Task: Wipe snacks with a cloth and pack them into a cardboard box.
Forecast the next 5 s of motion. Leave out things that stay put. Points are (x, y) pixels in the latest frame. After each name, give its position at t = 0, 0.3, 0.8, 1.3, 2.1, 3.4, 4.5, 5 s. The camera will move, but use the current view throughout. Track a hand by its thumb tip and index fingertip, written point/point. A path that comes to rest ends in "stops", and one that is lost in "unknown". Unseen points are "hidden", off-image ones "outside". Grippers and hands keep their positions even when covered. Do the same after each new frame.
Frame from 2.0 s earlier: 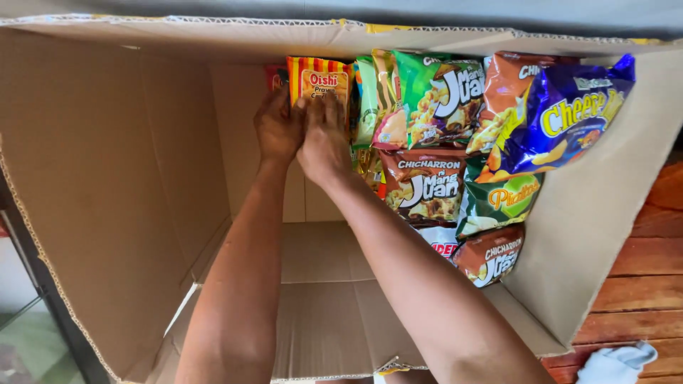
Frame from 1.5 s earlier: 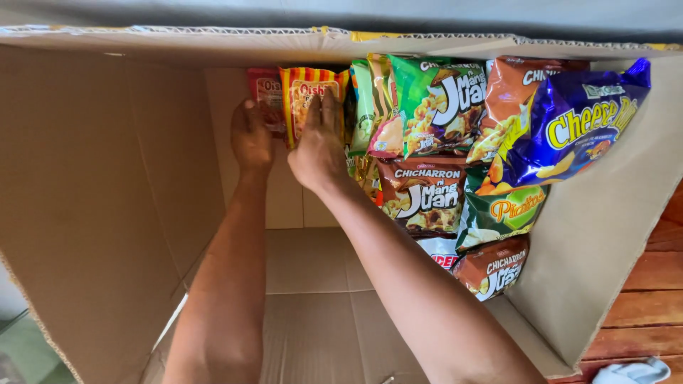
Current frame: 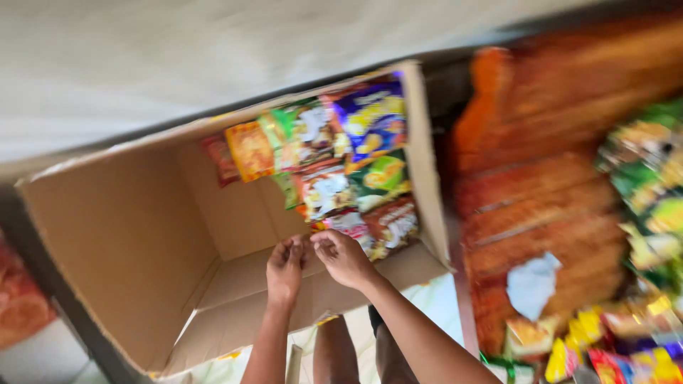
green Snacku snack bag: (508, 371) (508, 371) (508, 371) (500, 368) (568, 330) (546, 320) (551, 323) (533, 280)
light blue cloth: (533, 285) (533, 285) (533, 285) (533, 285) (533, 285) (533, 285) (533, 285) (538, 257)
left hand: (295, 241)/(300, 238) (381, 255)/(383, 250) (489, 310)/(485, 307) (480, 348)/(467, 346) (563, 288)/(538, 261) (593, 294)/(559, 286) (571, 268)/(561, 255) (554, 249)/(538, 246)
right hand: (315, 247)/(313, 241) (416, 252)/(408, 246) (504, 333)/(504, 326) outside/(537, 378) (584, 367)/(609, 347) (544, 350)/(533, 342) (539, 371)/(524, 361) (530, 291)/(543, 255)

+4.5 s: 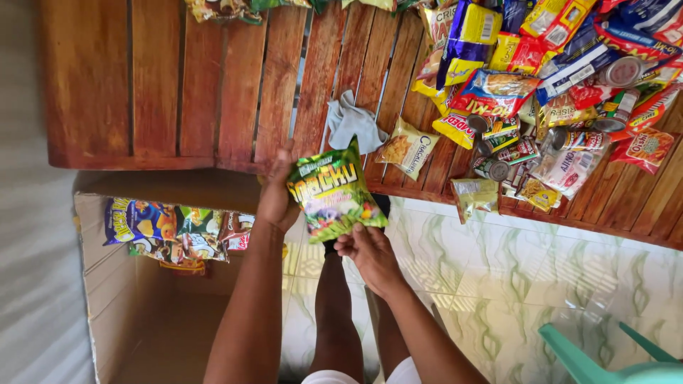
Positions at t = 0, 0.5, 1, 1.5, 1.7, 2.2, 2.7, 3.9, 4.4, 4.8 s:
green Snacku snack bag: (336, 193) (294, 186) (314, 170) (344, 212) (389, 270) outside outside outside outside outside
light blue cloth: (353, 125) (344, 119) (326, 158) (375, 188) (396, 192) (437, 252) outside outside outside outside
left hand: (292, 158)/(298, 144) (271, 164)/(278, 162) (304, 146)/(320, 145) (331, 180)/(345, 179) (358, 213)/(373, 207) (382, 292)/(389, 274) (401, 340)/(394, 308) (368, 315)/(395, 287) outside/(413, 382) outside
right hand: (360, 230)/(348, 234) (364, 148)/(339, 119) (319, 192)/(320, 162) (367, 219)/(366, 191) (406, 204)/(404, 172) (462, 263)/(454, 222) outside/(528, 380) outside outside outside

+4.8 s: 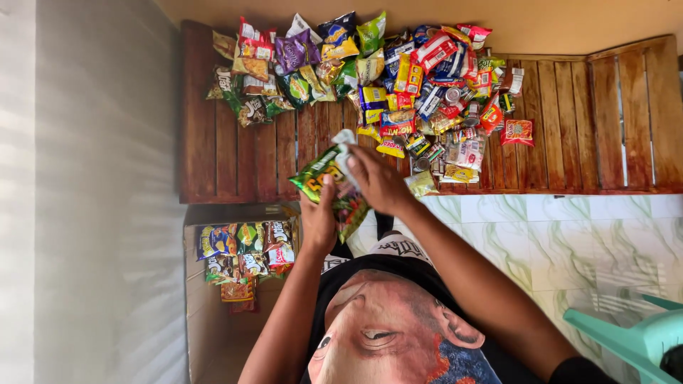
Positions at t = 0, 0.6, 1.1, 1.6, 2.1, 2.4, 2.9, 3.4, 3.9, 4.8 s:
green Snacku snack bag: (333, 192) (360, 222) (352, 215) (364, 217) (358, 216) (355, 220) (354, 215) (336, 196) (342, 165) (332, 200)
light blue cloth: (345, 153) (342, 179) (374, 152) (352, 161) (341, 169) (382, 182) (343, 184) (413, 160) (373, 172) (363, 186)
left hand: (324, 180)/(329, 176) (338, 192)/(343, 198) (336, 196)/(340, 182) (365, 226)/(362, 197) (361, 218)/(351, 185) (354, 228)/(350, 195) (359, 226)/(351, 188) (335, 208)/(333, 184) (352, 189)/(319, 157) (329, 197)/(321, 173)
right hand: (351, 159)/(347, 145) (349, 171)/(345, 163) (372, 138)/(370, 149) (347, 162)/(362, 163) (352, 170)/(349, 155) (377, 195)/(374, 179) (353, 205)/(344, 168) (407, 150)/(403, 147) (357, 205)/(366, 162) (347, 187)/(350, 178)

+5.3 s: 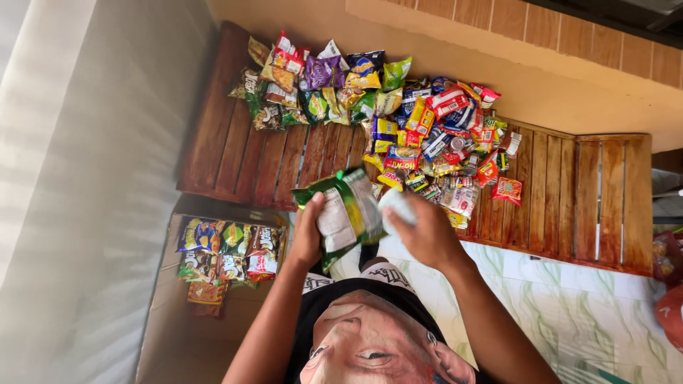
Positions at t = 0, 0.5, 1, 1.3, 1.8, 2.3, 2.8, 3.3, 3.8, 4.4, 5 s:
green Snacku snack bag: (341, 217) (360, 237) (361, 230) (366, 234) (360, 237) (355, 235) (365, 195) (340, 158) (312, 157) (333, 178) (336, 182)
light blue cloth: (395, 207) (371, 199) (372, 192) (386, 199) (366, 197) (397, 212) (404, 152) (369, 188) (351, 210) (380, 178) (368, 165)
left hand: (310, 194)/(326, 195) (351, 218)/(358, 204) (357, 197)/(355, 199) (359, 198)/(362, 194) (353, 195)/(356, 187) (336, 196)/(347, 194) (363, 210)/(348, 184) (344, 167)/(325, 157) (312, 166)/(310, 163) (335, 191)/(313, 180) (359, 208)/(323, 178)
right hand: (380, 216)/(384, 210) (361, 211)/(361, 189) (370, 200)/(371, 183) (379, 206)/(384, 188) (360, 215)/(361, 178) (389, 222)/(387, 203) (397, 158)/(403, 145) (373, 176)/(372, 172) (345, 207)/(345, 208) (383, 168)/(379, 179) (355, 179)/(372, 155)

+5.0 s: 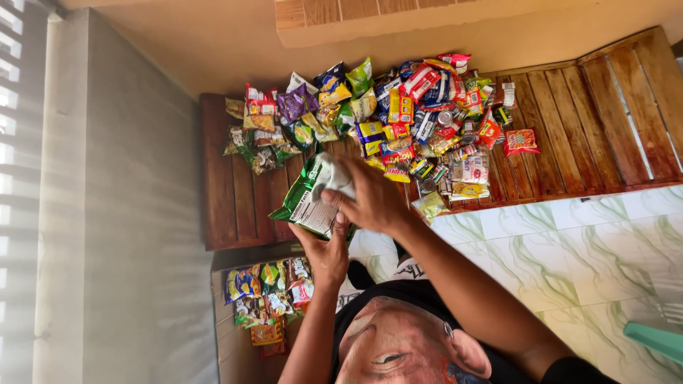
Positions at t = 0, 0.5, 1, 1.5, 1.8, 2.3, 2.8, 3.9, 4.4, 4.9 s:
green Snacku snack bag: (313, 202) (316, 219) (346, 211) (349, 208) (378, 188) (388, 187) (373, 197) (336, 214) (333, 224) (293, 299)
light blue cloth: (334, 177) (316, 200) (351, 155) (326, 193) (352, 151) (381, 151) (380, 175) (351, 197) (346, 194) (346, 194)
left hand: (341, 217)/(301, 202) (352, 227)/(313, 205) (353, 229)/(326, 212) (366, 206)/(347, 189) (391, 203)/(361, 180) (391, 209)/(366, 176) (376, 213)/(352, 181) (349, 224)/(325, 216) (323, 239)/(313, 241) (297, 319)/(301, 309)
right hand: (325, 194)/(336, 166) (312, 220)/(315, 174) (347, 155)/(346, 141) (335, 192)/(322, 175) (359, 142)/(353, 137) (397, 153)/(388, 151) (384, 174)/(377, 161) (342, 187)/(345, 184) (333, 210)/(330, 211) (285, 280)/(293, 278)

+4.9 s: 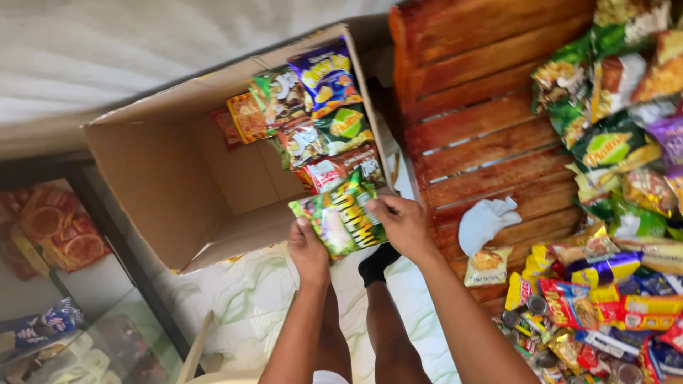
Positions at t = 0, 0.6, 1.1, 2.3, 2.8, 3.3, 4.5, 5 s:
green Snacku snack bag: (340, 215) (242, 178) (235, 175) (258, 158) (258, 158) hidden hidden hidden
cream Oishi Cracklings packet: (488, 267) (488, 267) (488, 267) (488, 267) (488, 267) (488, 267) (511, 263) (545, 259)
left hand: (304, 218)/(320, 217) (216, 187)/(210, 178) (250, 175)/(235, 184) (251, 182)/(252, 186) (375, 187)/(377, 190) (491, 270)/(490, 260) (535, 234)/(514, 239) (553, 224)/(530, 229)
right hand: (372, 199)/(374, 204) (250, 162)/(246, 160) (249, 180)/(243, 159) (252, 191)/(254, 193) (427, 230)/(420, 224) (468, 300)/(468, 297) (503, 280)/(494, 280) (557, 284)/(552, 281)

